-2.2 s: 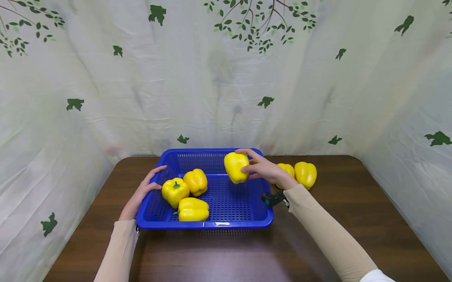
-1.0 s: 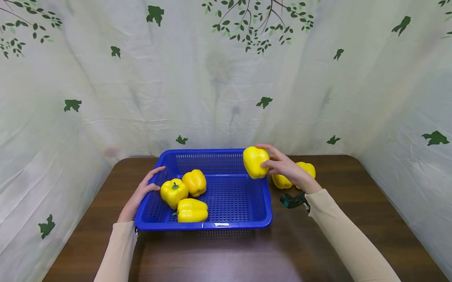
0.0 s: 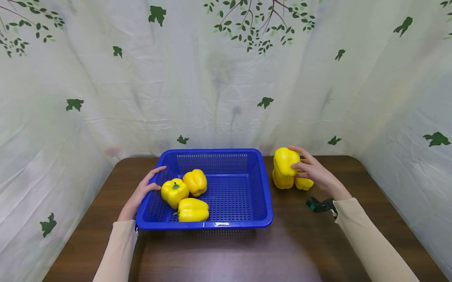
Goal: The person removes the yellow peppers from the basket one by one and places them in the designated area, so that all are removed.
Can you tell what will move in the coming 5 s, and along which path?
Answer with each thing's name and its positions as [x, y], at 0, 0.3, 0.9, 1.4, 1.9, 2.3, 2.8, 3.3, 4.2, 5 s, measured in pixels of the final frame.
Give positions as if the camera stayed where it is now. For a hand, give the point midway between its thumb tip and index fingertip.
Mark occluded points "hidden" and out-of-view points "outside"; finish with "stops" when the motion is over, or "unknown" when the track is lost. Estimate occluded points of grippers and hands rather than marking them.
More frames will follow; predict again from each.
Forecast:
yellow bell pepper: [286, 161] [294, 164] [307, 167] [316, 169] [323, 170] [328, 170] [330, 173] [328, 178] stops
right hand: [284, 156] [291, 158] [305, 160] [314, 162] [322, 162] [326, 162] [328, 165] [325, 171] [326, 170] [334, 164]

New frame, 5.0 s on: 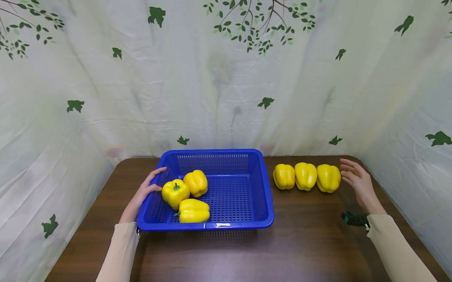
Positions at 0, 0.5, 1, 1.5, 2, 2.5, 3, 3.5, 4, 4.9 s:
right hand: [335, 164] [321, 161] [300, 157] [282, 157] [265, 156] [249, 155] [236, 154] [221, 162] [209, 167] [195, 176]

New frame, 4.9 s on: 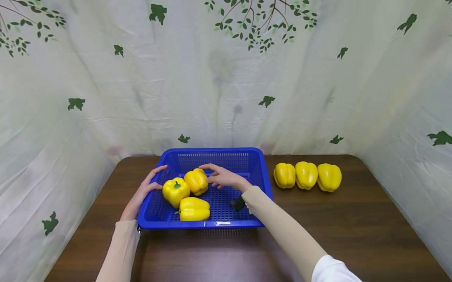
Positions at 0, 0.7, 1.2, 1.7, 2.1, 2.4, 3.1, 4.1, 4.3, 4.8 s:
yellow bell pepper: [196, 182] [196, 182] [197, 183] [199, 185] [205, 188] [210, 192] [209, 193] [220, 178] [224, 176] [235, 172]
right hand: [196, 174] [192, 175] [192, 178] [193, 182] [199, 183] [207, 179] [202, 187] [214, 171] [217, 169] [229, 165]

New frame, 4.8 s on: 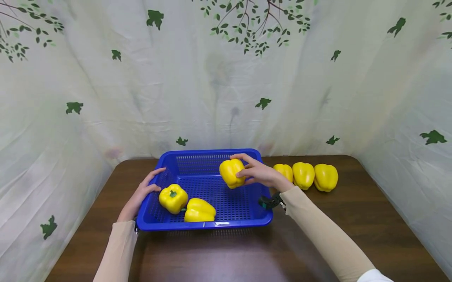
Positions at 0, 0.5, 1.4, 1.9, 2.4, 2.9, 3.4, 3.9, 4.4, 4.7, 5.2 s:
yellow bell pepper: [232, 173] [244, 170] [261, 168] [271, 168] [280, 172] [286, 178] [287, 184] [288, 193] [289, 200] stops
right hand: [227, 166] [240, 163] [257, 160] [267, 161] [277, 164] [282, 170] [285, 176] [285, 186] [285, 193] stops

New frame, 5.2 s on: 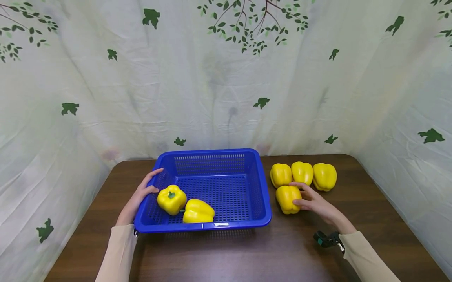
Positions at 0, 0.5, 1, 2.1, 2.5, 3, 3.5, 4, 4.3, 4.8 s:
right hand: [285, 192] [289, 189] [292, 180] [266, 173] [253, 172] [237, 172] [222, 174] [210, 180] [204, 185] [196, 198]

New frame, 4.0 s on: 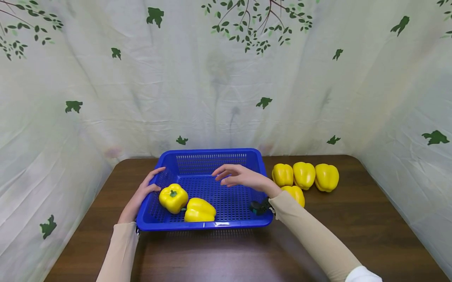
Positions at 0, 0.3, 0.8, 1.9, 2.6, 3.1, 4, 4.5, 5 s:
yellow bell pepper: [200, 211] [200, 211] [200, 211] [200, 211] [201, 211] [203, 209] [216, 191] [231, 183] [246, 178]
right hand: [211, 179] [206, 184] [198, 197] [192, 207] [193, 206] [194, 205] [210, 184] [226, 175] [242, 170]

